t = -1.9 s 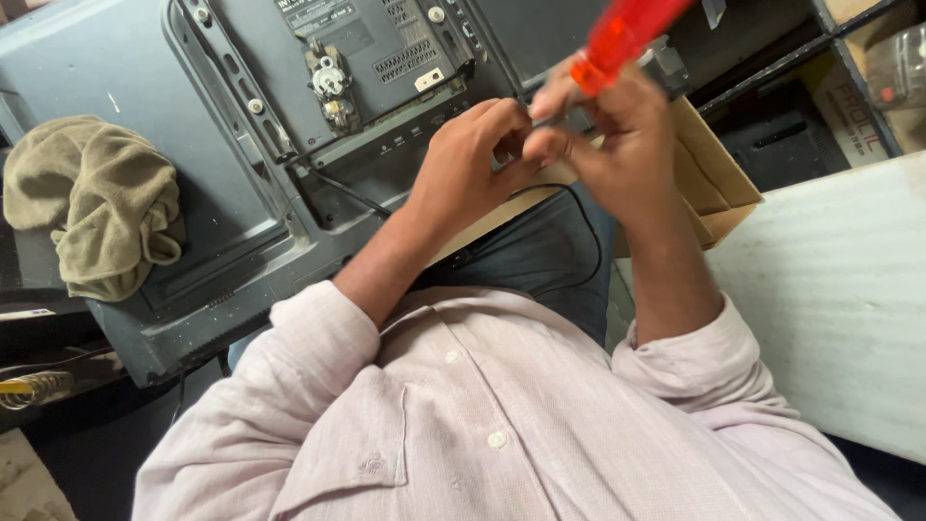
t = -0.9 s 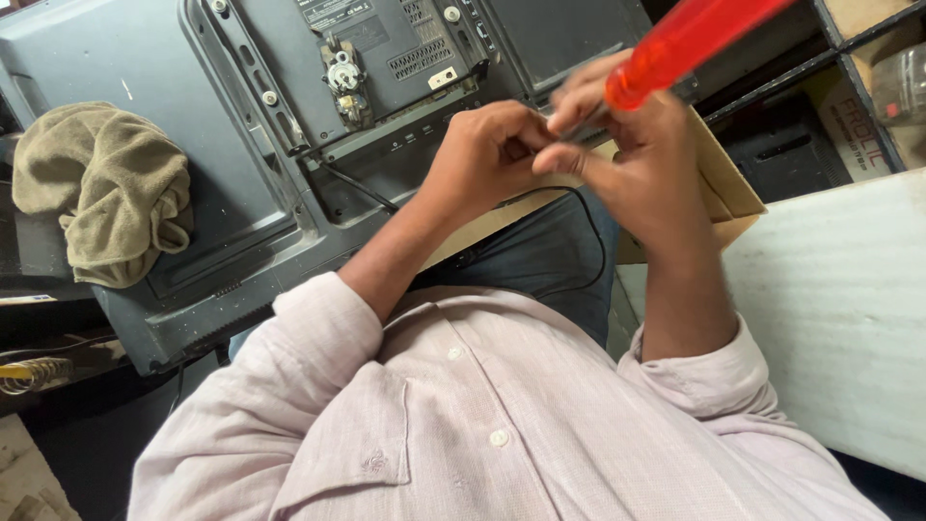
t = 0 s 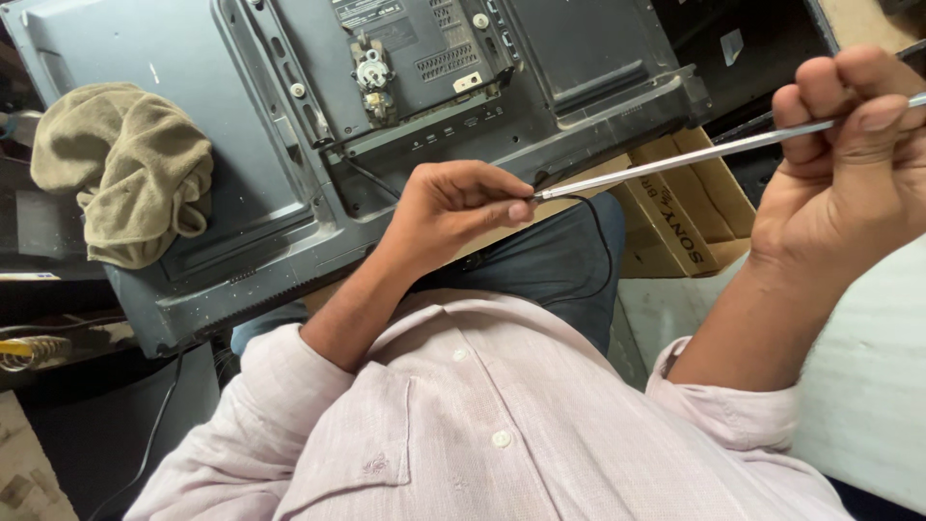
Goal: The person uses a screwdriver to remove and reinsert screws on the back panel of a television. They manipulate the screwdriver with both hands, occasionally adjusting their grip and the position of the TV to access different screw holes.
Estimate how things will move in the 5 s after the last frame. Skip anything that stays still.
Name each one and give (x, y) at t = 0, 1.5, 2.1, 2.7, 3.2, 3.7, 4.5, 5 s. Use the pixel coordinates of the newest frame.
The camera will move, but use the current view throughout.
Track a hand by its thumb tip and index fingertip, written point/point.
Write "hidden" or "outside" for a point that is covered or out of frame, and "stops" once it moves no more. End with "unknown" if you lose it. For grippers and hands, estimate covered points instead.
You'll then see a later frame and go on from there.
long screwdriver with red handle: (738, 146) (405, 184) (421, 167) (398, 167) (397, 198) (379, 207) (391, 159) (507, 116)
left hand: (515, 205)/(526, 185) (366, 264)/(365, 240) (368, 257)/(366, 233) (371, 257)/(375, 236) (370, 264)/(373, 243) (368, 275)/(369, 255) (355, 257)/(340, 223) (308, 261)/(305, 237)
right hand: (887, 95)/(863, 76) (346, 251)/(341, 232) (334, 246)/(341, 222) (332, 250)/(355, 217) (348, 251)/(346, 238) (335, 260)/(320, 231) (341, 256)/(323, 215) (429, 184)/(406, 133)

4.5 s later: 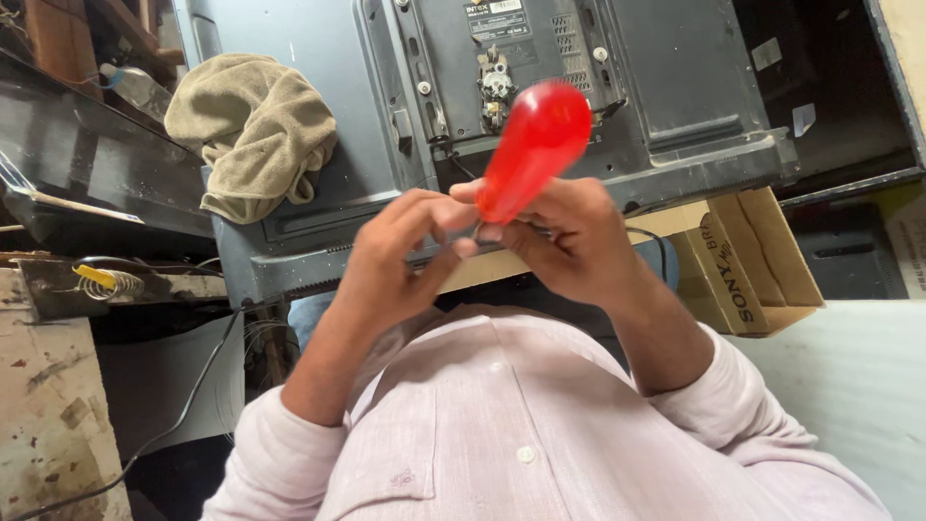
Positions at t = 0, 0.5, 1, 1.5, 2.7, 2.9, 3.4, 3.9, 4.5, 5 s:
long screwdriver with red handle: (527, 159) (670, 131) (742, 151) (790, 132) (24, 337) (13, 247) (3, 306) (89, 240) outside (11, 245)
left hand: (462, 247)/(457, 213) (415, 245)/(420, 222) (478, 205)/(483, 192) (427, 72)/(444, 46) (202, 330)/(191, 328) (198, 327)/(188, 317) (171, 328)/(151, 321) (189, 303)/(155, 297) (177, 338)/(131, 310) (169, 343)/(169, 316)
right hand: (475, 243)/(465, 202) (567, 187)/(565, 136) (783, 136)/(837, 83) (729, 133)/(772, 101) outside outside outside (78, 342)/(46, 333) (56, 353)/outside (29, 286)/outside

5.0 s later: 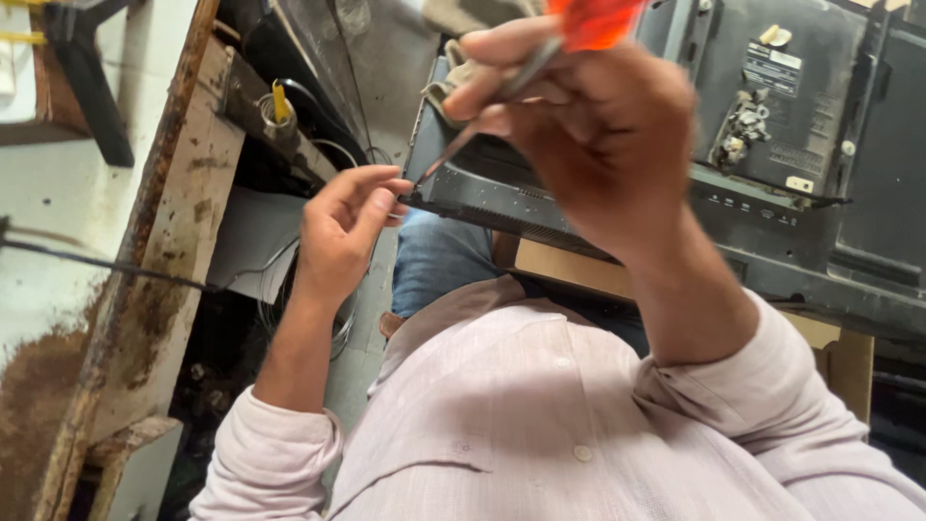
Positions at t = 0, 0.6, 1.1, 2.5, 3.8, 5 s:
long screwdriver with red handle: (543, 61) outside outside (513, 54) (525, 57) (633, 9)
crumpled olive cloth: (470, 22) (470, 22) (508, 34) (669, 37) stops
left hand: (385, 198)/(396, 175) (743, 134)/(768, 129) (605, 114)/(614, 28) (494, 158)/(476, 153) (520, 124)/(494, 98) (493, 172)/(492, 164)
right hand: (494, 99)/(490, 49) outside outside (500, 69)/(522, 39) (501, 85)/(503, 48) (619, 67)/(632, 14)

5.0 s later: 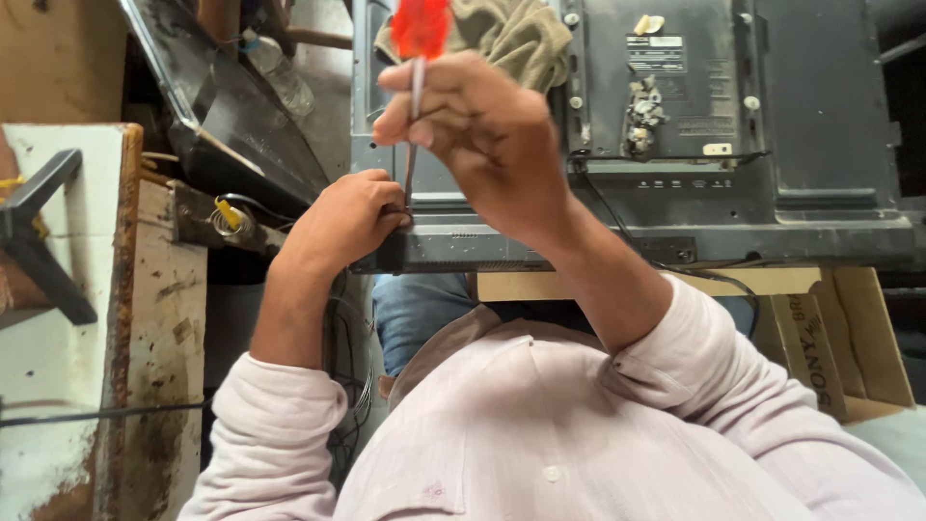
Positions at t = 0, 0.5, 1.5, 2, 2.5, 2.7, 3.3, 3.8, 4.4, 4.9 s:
long screwdriver with red handle: (417, 75) (914, 181) (353, 6) (330, 8) (316, 21) (310, 14) (316, 39) (309, 46) (436, 11) outside
left hand: (407, 220)/(404, 213) (648, 113)/(655, 106) (353, 127)/(348, 115) (348, 129)/(341, 124) (338, 94)/(337, 69) (357, 84)/(326, 77) (354, 106)/(329, 89) (341, 102)/(326, 90) (397, 144)/(399, 119) (638, 116)/(701, 51)
right hand: (433, 121)/(410, 83) outside outside outside outside (314, 15)/outside (295, 54)/(292, 42) (302, 60)/(264, 30) outside outside

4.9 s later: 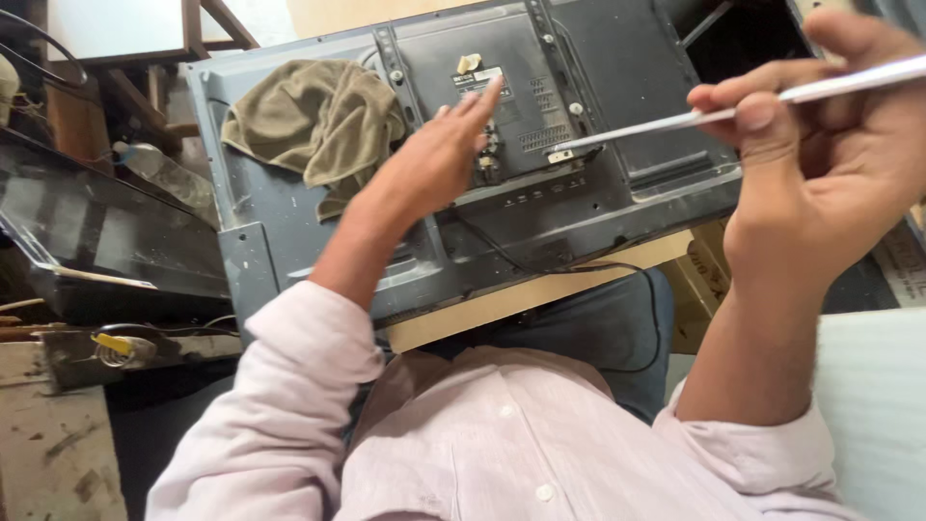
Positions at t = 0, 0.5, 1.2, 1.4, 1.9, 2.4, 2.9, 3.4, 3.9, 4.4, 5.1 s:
long screwdriver with red handle: (731, 113) (411, 113) (580, 111) (570, 111) (551, 64) (474, 72) (473, 62) (438, 66) (452, 66) (466, 49) (602, 5)
crumpled olive cloth: (315, 123) (315, 123) (257, 233) (260, 232) (267, 239) stops
left hand: (472, 135)/(497, 64) (404, 227)/(403, 205) (301, 293)/(305, 267) (347, 316)/(326, 265) (462, 191)/(469, 167) (455, 190)/(442, 177) (445, 182)/(447, 152) (445, 173)/(431, 144) (453, 176)/(435, 145) (446, 176)/(440, 151) (428, 166)/(446, 143)
right hand: (758, 100)/(813, 44) (408, 151)/(391, 135) (588, 71)/(611, 34) (570, 81)/(595, 50) (517, 67)/(534, 55) (445, 100)/(455, 85) (435, 114)/(459, 103) (429, 130)/(435, 112) (433, 125)/(425, 92) (427, 138)/(434, 93) (560, 50)/outside

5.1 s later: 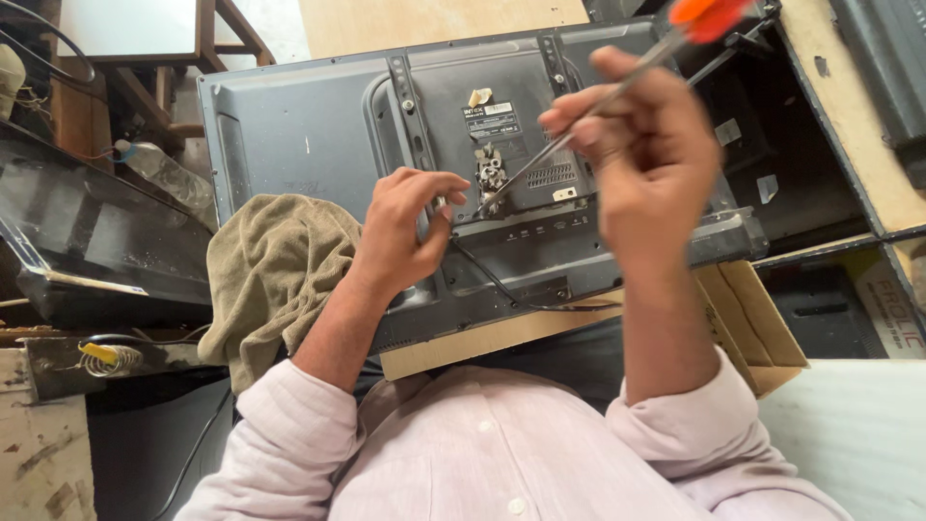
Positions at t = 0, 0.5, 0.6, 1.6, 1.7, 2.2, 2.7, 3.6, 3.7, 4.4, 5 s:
long screwdriver with red handle: (637, 75) (685, 100) (690, 103) (582, 106) (518, 102) (474, 115) (474, 116) (473, 123) (471, 120) (481, 125) (481, 140)
left hand: (443, 206)/(463, 185) (477, 220)/(477, 200) (474, 215)/(473, 197) (471, 193)/(485, 162) (460, 190)/(468, 167) (460, 203)/(456, 184) (460, 178)/(472, 158) (467, 188)/(472, 175) (475, 188)/(457, 180) (480, 187)/(468, 163) (446, 212)/(448, 200)
right hand: (589, 112)/(603, 63) (652, 103)/(689, 59) (664, 108)/(703, 67) (590, 91)/(600, 45) (534, 86)/(533, 46) (479, 99)/(475, 78) (455, 115)/(470, 96) (459, 117)/(464, 91) (445, 137)/(461, 100) (460, 119)/(465, 81) (482, 111)/(483, 94)

